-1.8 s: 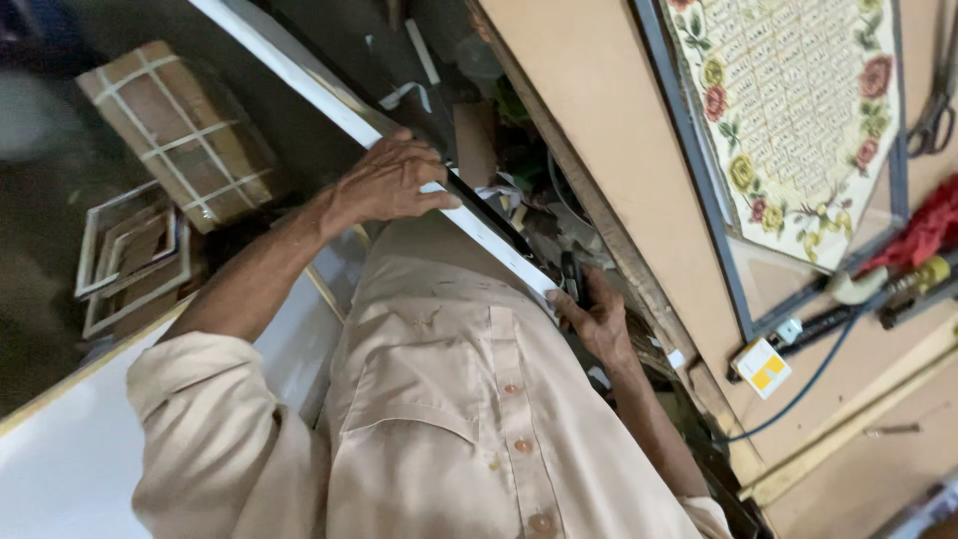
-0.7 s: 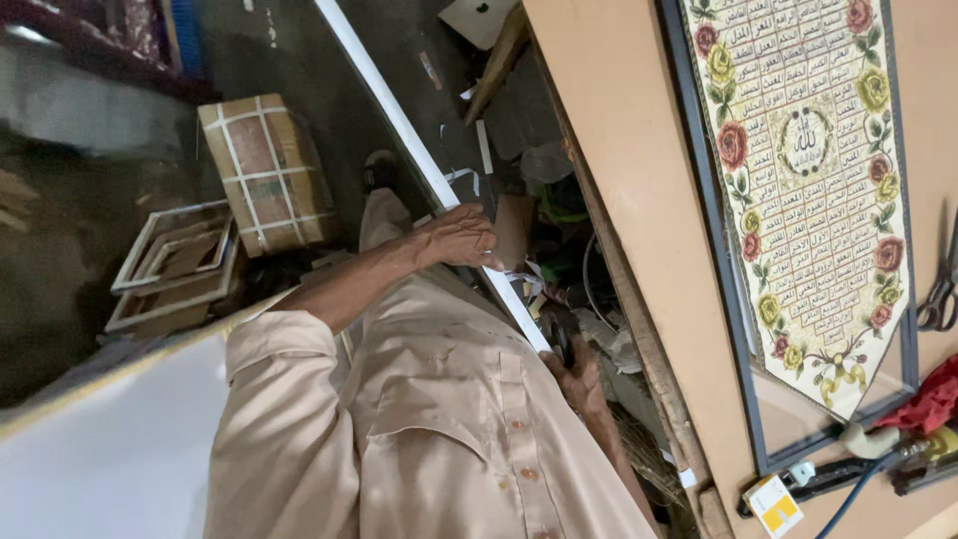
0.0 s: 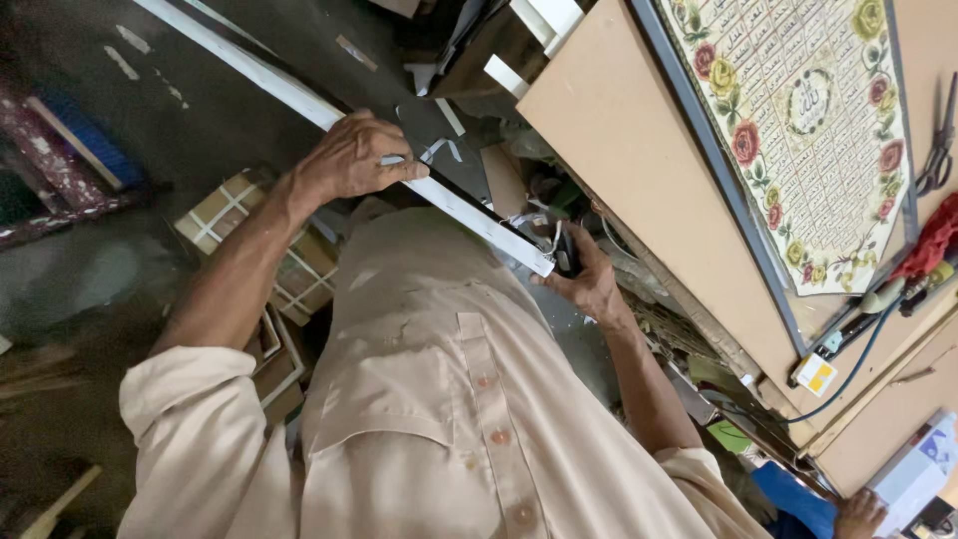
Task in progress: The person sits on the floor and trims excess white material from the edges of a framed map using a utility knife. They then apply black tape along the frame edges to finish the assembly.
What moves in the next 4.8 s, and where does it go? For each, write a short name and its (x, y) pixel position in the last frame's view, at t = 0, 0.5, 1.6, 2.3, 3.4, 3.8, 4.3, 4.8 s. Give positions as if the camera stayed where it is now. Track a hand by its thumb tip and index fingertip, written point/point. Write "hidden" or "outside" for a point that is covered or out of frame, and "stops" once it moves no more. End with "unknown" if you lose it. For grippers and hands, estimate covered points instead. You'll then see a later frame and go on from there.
white-edged framed map board: (337, 127) (283, 104) (194, 10) outside (309, 128) (216, 28) (193, 1) (204, 5)
black utility knife: (566, 252) (501, 193) outside (414, 138) (425, 101) outside outside outside
left hand: (421, 174)/(401, 169) (447, 181)/(424, 174) (425, 229)/(414, 226) outside (168, 12)/outside outside outside outside
right hand: (535, 275)/(552, 222) (490, 217)/(493, 190) outside (402, 103)/(400, 116) (422, 118)/(419, 99) (196, 22)/outside (187, 2)/outside outside

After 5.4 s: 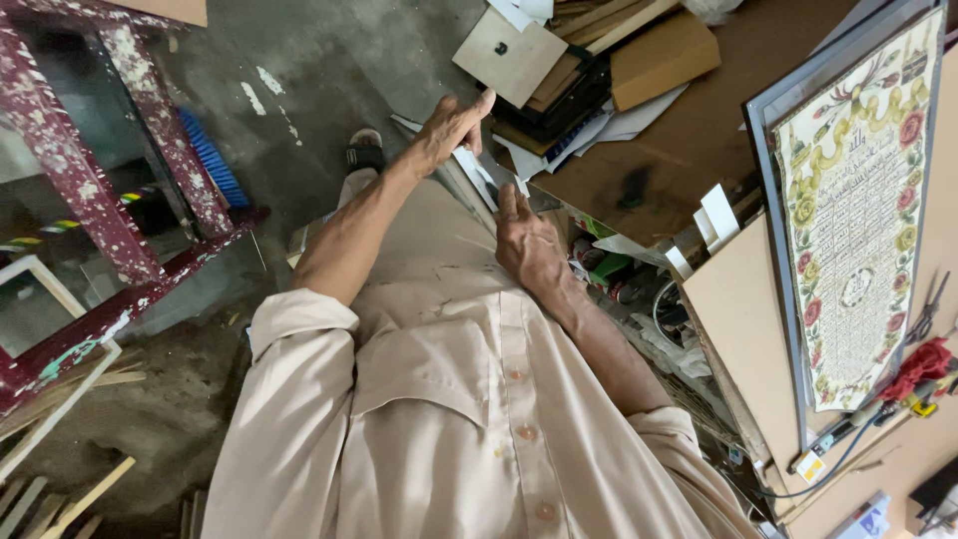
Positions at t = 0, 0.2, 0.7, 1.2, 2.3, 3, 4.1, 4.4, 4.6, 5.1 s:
white-edged framed map board: (476, 187) (487, 207) (492, 205) (499, 210) (500, 221) (509, 213) (537, 223) (533, 228) (527, 227) (517, 204)
black utility knife: (495, 195) (517, 223) (517, 220) (520, 216) (522, 215) (561, 263) (606, 313) (608, 324) (602, 320) (564, 262)
long white trimmed strip: hidden (512, 205) (492, 175) (508, 172) (507, 189) (519, 189) (597, 284) (595, 289) (591, 286) (544, 201)
left hand: (486, 92)/(465, 150) (485, 96)/(468, 152) (474, 151)/(470, 153) (521, 158)/(531, 144) (512, 179)/(498, 175) (509, 146)/(489, 154) (593, 271)/(587, 263) (590, 271)/(580, 263) (585, 266)/(565, 265) (536, 168)/(526, 155)
right hand: (500, 217)/(512, 183) (519, 244)/(525, 208) (522, 239)/(530, 209) (527, 235)/(529, 209) (525, 235)/(531, 214) (562, 278)/(568, 267) (606, 329)/(613, 314) (610, 344)/(613, 332) (618, 339)/(621, 343) (564, 281)/(570, 272)

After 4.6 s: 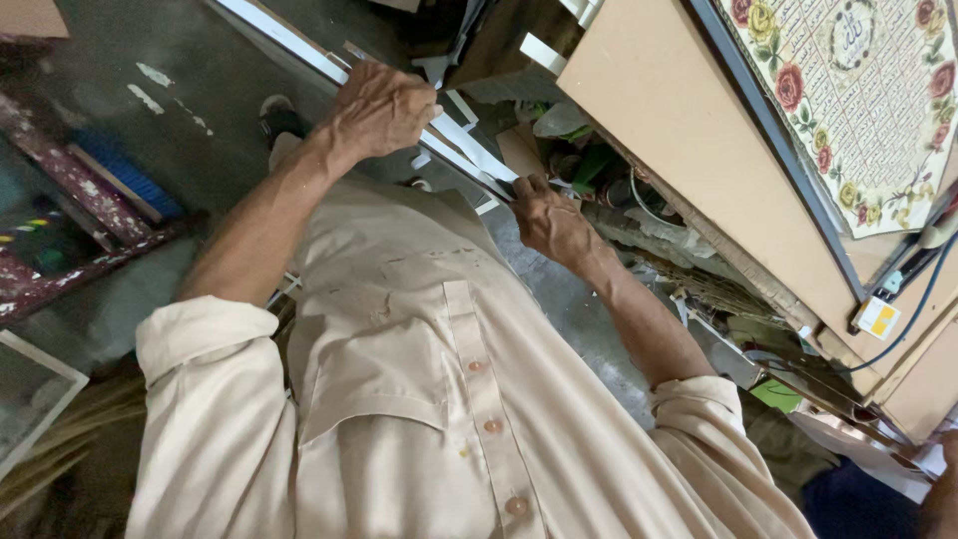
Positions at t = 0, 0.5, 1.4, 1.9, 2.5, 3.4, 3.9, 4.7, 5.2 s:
white-edged framed map board: (332, 75) (313, 51) (301, 71) (324, 84) (321, 84) (282, 49) (295, 54) (287, 41) (268, 34)
black utility knife: (510, 189) (391, 106) (340, 80) (402, 141) (449, 193) (458, 185) (431, 160) (523, 227) (485, 182)
long white trimmed strip: (464, 141) (344, 36) (324, 50) (354, 71) (369, 84) (297, 26) (303, 22) (306, 18) (275, 4)
left hand: (438, 111)/(415, 119) outside (308, 18)/(296, 15) (304, 11)/(300, 16) (284, 9)/(300, 3) (407, 135)/(404, 117) (417, 128)/(411, 114) (422, 116)/(421, 103) (398, 133)/(402, 103)
right hand: (537, 207)/(543, 210) (402, 131)/(408, 118) (348, 103)/(352, 83) (412, 166)/(415, 156) (461, 212)/(454, 200) (463, 207)/(465, 186) (437, 182)/(444, 164) (514, 237)/(513, 217) (478, 192)/(486, 183)

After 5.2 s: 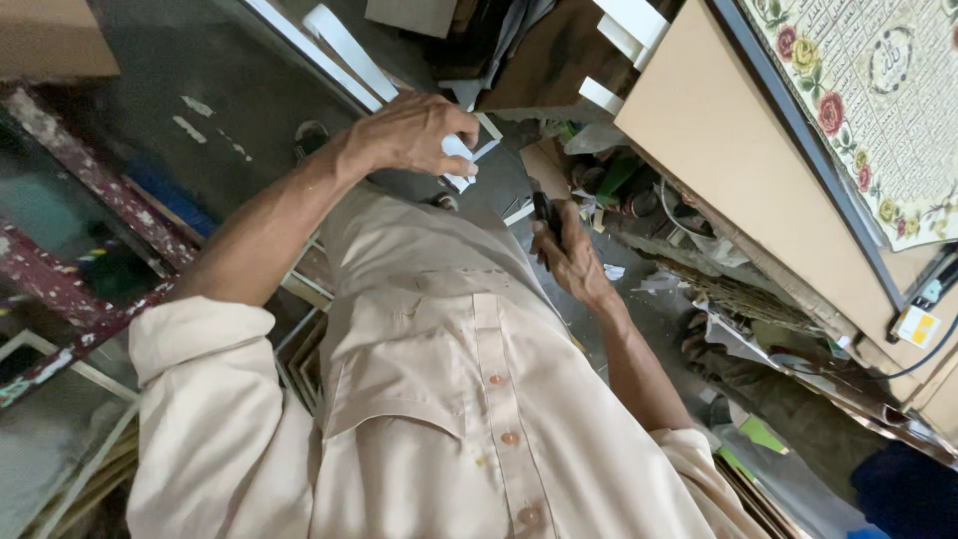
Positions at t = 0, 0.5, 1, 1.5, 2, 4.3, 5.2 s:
white-edged framed map board: (352, 90) outside outside outside outside outside (310, 53)
black utility knife: (545, 214) (344, 4) outside outside outside (363, 88) (339, 41)
long white trimmed strip: (359, 63) outside outside outside outside hidden outside
left hand: (467, 173)/(468, 144) outside outside outside outside unknown
right hand: (540, 224)/(545, 214) (342, 33)/outside outside outside outside (362, 101)/(370, 88) (343, 54)/(347, 41)

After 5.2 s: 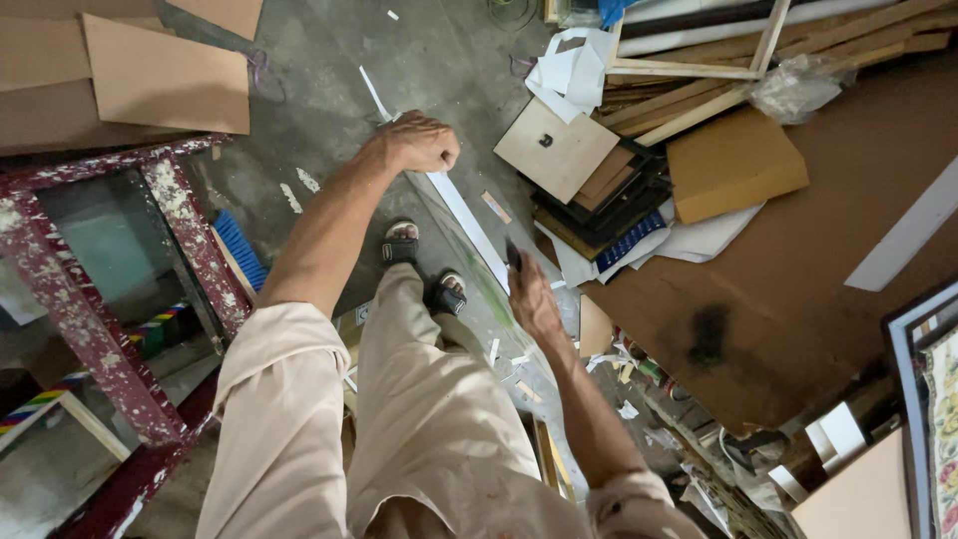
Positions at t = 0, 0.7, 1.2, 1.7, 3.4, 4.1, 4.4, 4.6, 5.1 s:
white-edged framed map board: (476, 247) (459, 236) (453, 231) (459, 232) hidden (492, 244) (474, 225) (492, 254) (527, 313)
black utility knife: (513, 256) (461, 203) (460, 200) (462, 203) (549, 334) (559, 323) (555, 329) (554, 328) (557, 343)
long white trimmed strip: (380, 102) (406, 106) (377, 105) (392, 110) hidden (527, 246) (512, 195) (566, 300) (546, 317)
right hand: (513, 272)/(519, 257) (464, 221)/(471, 195) (461, 216)/(466, 198) (466, 220)/(472, 202) (552, 348)/(557, 340) (560, 342)/(564, 332) (558, 342)/(563, 335) (556, 346)/(560, 334) (560, 359)/(564, 350)

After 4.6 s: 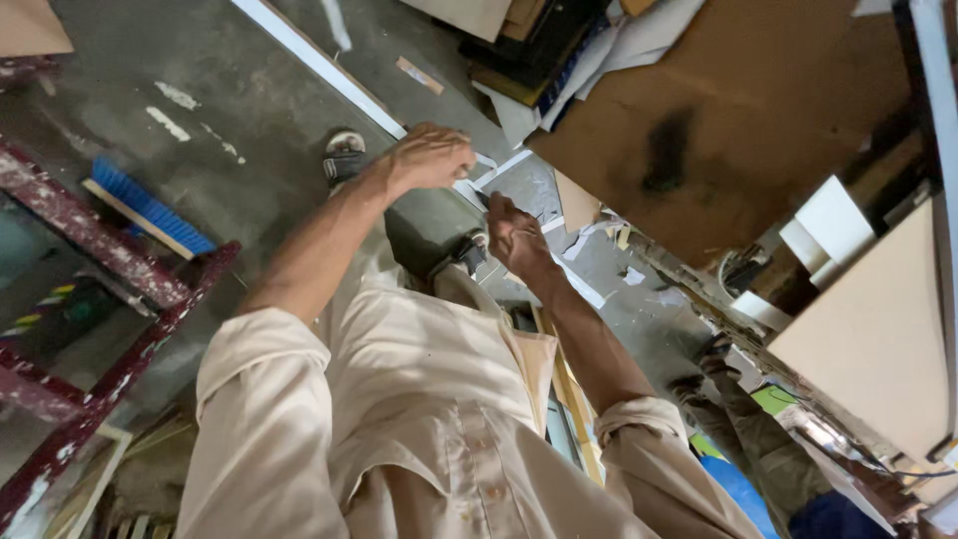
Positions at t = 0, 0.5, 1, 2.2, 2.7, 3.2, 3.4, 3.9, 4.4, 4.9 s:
white-edged framed map board: (382, 123) (449, 190) (450, 197) (461, 203) (446, 202) (452, 188) (450, 186) (394, 210) (159, 179) (154, 90)
black utility knife: (485, 201) (492, 218) (530, 260) (591, 300) (598, 312) (642, 349) (620, 345) (603, 347) (554, 312) (547, 297)
long white trimmed strip: (482, 160) (469, 190) (480, 200) (496, 202) (491, 209) (502, 199) (472, 181) (338, 104) (343, 200) (513, 110)
left hand: (460, 172)/(459, 169) (450, 171)/(458, 172) (450, 160)/(445, 159) (437, 147)/(432, 147) (424, 150)/(420, 149) (453, 164)/(441, 143) (488, 250)/(490, 209) (378, 226)/(385, 194) (502, 372)/(526, 324) (525, 211)/(573, 84)
right hand: (491, 223)/(494, 207) (500, 236)/(502, 225) (533, 274)/(537, 266) (598, 315)/(599, 309) (608, 327)/(610, 318) (640, 354)/(644, 350) (609, 351)/(621, 340) (574, 370)/(593, 323) (511, 343)/(528, 298) (504, 319)/(525, 274)

